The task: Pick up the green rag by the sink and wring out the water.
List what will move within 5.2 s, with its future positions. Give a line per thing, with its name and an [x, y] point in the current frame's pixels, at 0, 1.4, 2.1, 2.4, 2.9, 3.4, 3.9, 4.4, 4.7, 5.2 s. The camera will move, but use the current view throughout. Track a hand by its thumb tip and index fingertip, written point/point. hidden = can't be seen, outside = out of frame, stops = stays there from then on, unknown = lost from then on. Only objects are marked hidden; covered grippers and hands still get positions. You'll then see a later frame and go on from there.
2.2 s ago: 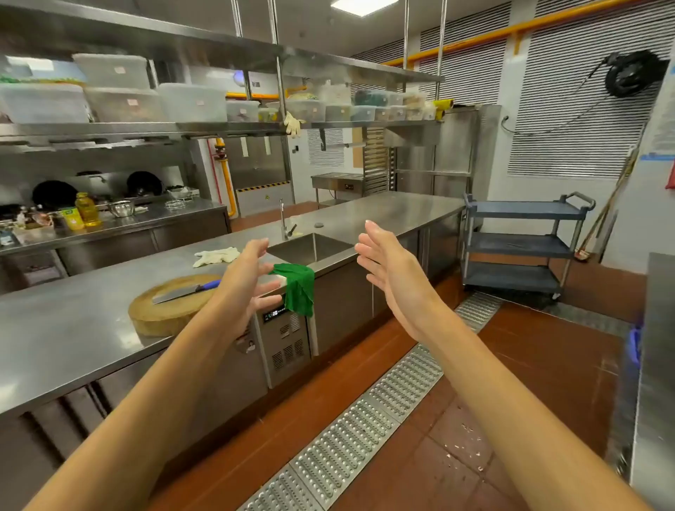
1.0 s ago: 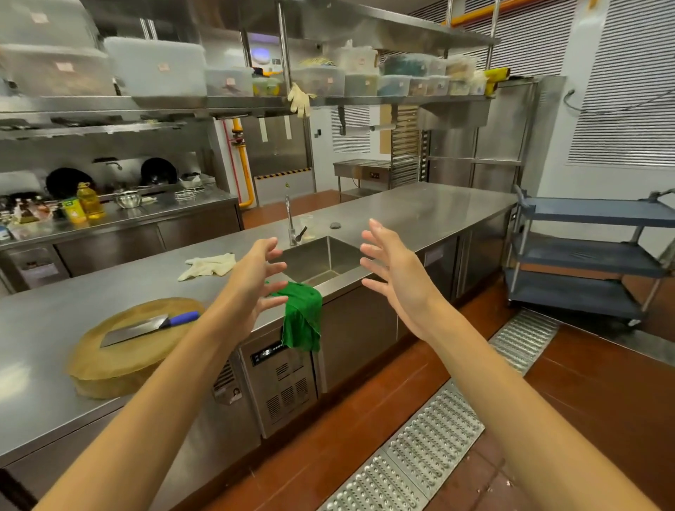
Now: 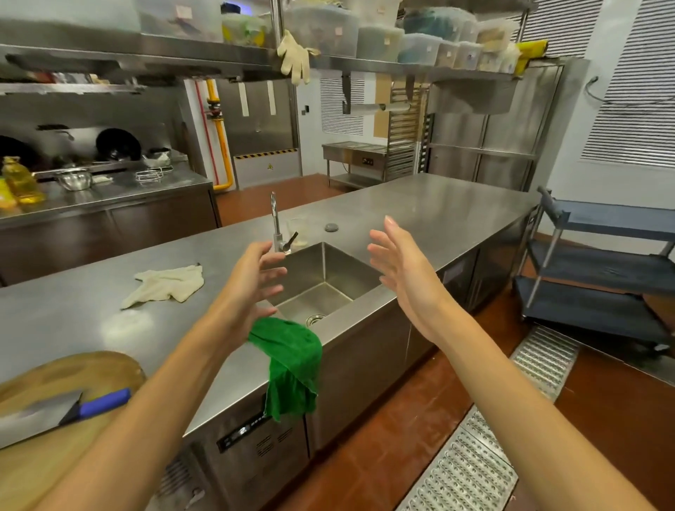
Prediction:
green rag: [292, 361] [292, 361] [292, 361] [292, 361] [278, 361] [279, 356] [287, 335] [311, 285] [310, 253] [311, 251]
left hand: [268, 245]/[292, 257] [261, 226]/[270, 232] [251, 262]/[257, 268] [254, 284]/[261, 291] [269, 324]/[269, 333] [280, 322]/[283, 325] [262, 279]/[270, 289] [295, 241]/[299, 258] [333, 249]/[317, 240] [315, 228]/[315, 233]
right hand: [385, 221]/[369, 227] [312, 202]/[307, 214] [297, 235]/[291, 247] [292, 259]/[287, 272] [294, 326]/[289, 320] [294, 313]/[296, 309] [287, 276]/[290, 283] [302, 231]/[309, 236] [305, 199]/[311, 205] [313, 202]/[318, 217]

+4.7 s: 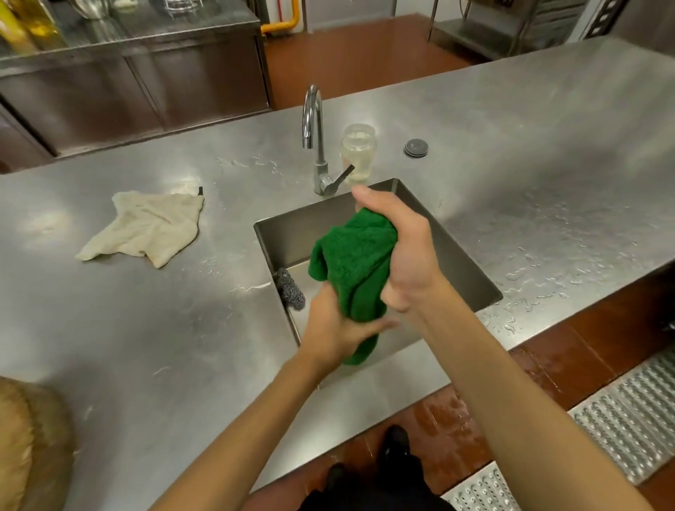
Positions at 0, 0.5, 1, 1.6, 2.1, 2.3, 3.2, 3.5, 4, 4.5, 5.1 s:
green rag: [356, 269] [386, 231] [398, 217] [404, 196] [405, 169] [413, 143] [423, 139] [426, 146] [398, 166] [403, 176] [420, 174]
left hand: [406, 321]/[373, 272] [376, 226]/[372, 242] [393, 219]/[388, 227] [395, 216]/[398, 204] [393, 173]/[388, 181] [390, 143]/[394, 155] [402, 147]/[399, 147] [398, 146]/[401, 153] [367, 152]/[354, 168] [389, 162]/[380, 175] [400, 156]/[390, 156]
right hand: [355, 191]/[369, 225] [382, 177]/[392, 194] [386, 182]/[401, 182] [391, 156]/[384, 173] [399, 149]/[401, 163] [403, 128]/[400, 143] [411, 138]/[415, 145] [411, 149]/[405, 155] [407, 184]/[405, 175] [392, 211]/[393, 149] [384, 206]/[393, 204]

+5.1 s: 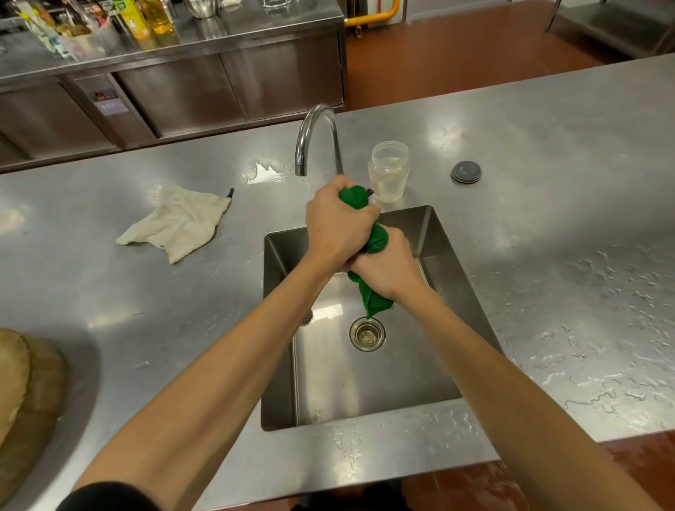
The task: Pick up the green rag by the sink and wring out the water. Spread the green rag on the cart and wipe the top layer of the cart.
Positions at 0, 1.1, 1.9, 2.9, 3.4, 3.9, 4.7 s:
green rag: [371, 242] [395, 259] [580, 402] outside hidden hidden hidden
left hand: [376, 205]/[361, 204] [404, 224]/[405, 215] [561, 389]/[574, 368] unknown
right hand: [343, 263]/[356, 261] [374, 273]/[374, 259] [596, 434]/outside unknown

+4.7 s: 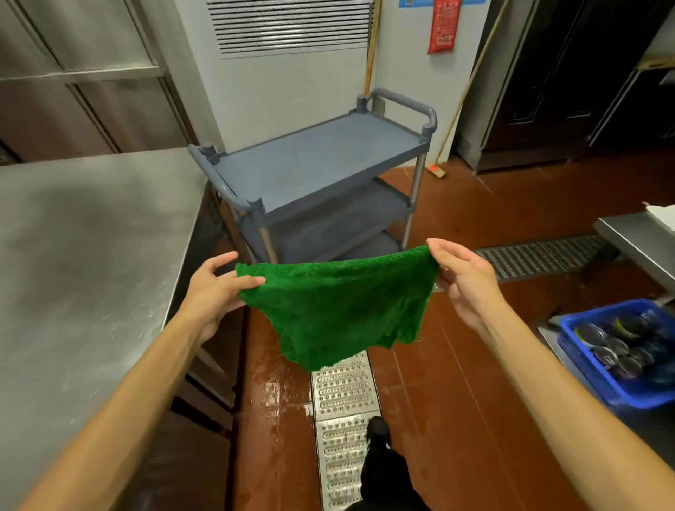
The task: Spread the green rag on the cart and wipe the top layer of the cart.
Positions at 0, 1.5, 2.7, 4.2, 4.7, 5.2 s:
green rag: [340, 306] [281, 137] [252, 120] [272, 158] [285, 167] [292, 166]
left hand: [261, 282]/[242, 256] [234, 137]/[238, 131] [215, 131]/[215, 131] [253, 190]/[254, 190] [266, 199]/[265, 199] [263, 197]/[263, 197]
right hand: [428, 248]/[425, 243] [323, 103]/[319, 91] [289, 120]/[282, 120] [316, 170]/[312, 172] [330, 175]/[327, 178] [337, 168]/[340, 168]

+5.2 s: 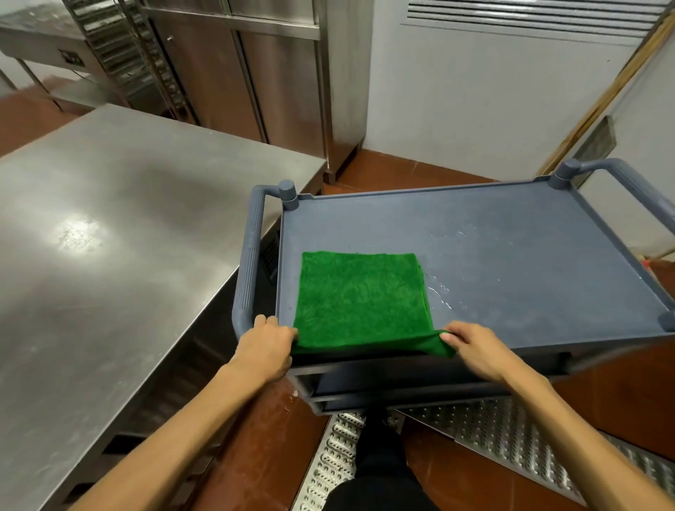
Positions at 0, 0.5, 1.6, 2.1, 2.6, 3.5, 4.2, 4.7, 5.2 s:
green rag: [363, 302] [363, 299] [362, 291] [363, 301] [366, 328] [372, 340] [422, 214] [453, 166] [442, 204]
left hand: [282, 348]/[291, 334] [275, 298]/[287, 297] [317, 321]/[324, 316] [312, 336]/[323, 324] [314, 363]/[321, 349] [302, 332]/[316, 325] [368, 197]/[373, 198] [408, 175]/[413, 173] [410, 227]/[413, 227]
right hand: [443, 337]/[448, 349] [443, 298]/[451, 313] [410, 329]/[401, 313] [419, 331]/[406, 321] [427, 355]/[416, 346] [434, 308]/[428, 307] [474, 184]/[467, 186] [497, 166]/[486, 160] [490, 229]/[475, 221]

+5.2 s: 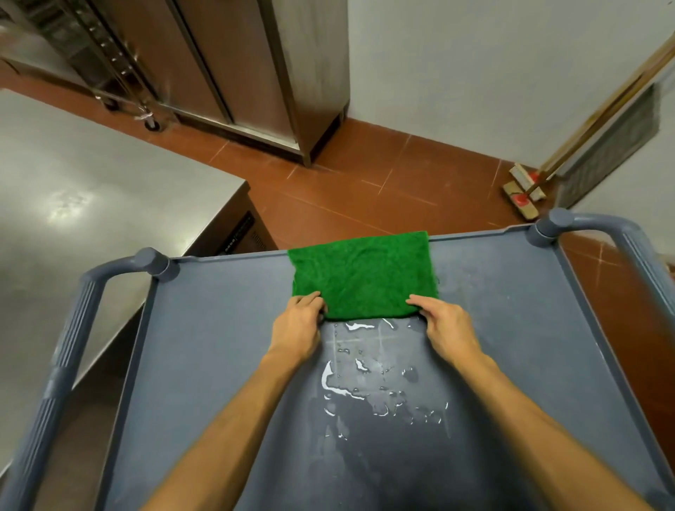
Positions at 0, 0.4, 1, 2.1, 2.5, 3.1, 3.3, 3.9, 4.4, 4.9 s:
green rag: [364, 277] [362, 304] [351, 375] outside outside outside outside outside outside outside
left hand: [314, 314]/[321, 311] [308, 341]/[316, 336] [288, 413]/[298, 407] outside outside outside/[246, 501] [247, 501]/[252, 476] outside outside outside
right hand: [428, 318]/[409, 304] [426, 345]/[410, 335] [419, 429]/[404, 413] outside outside outside/[391, 504] [403, 491]/[391, 474] outside outside outside

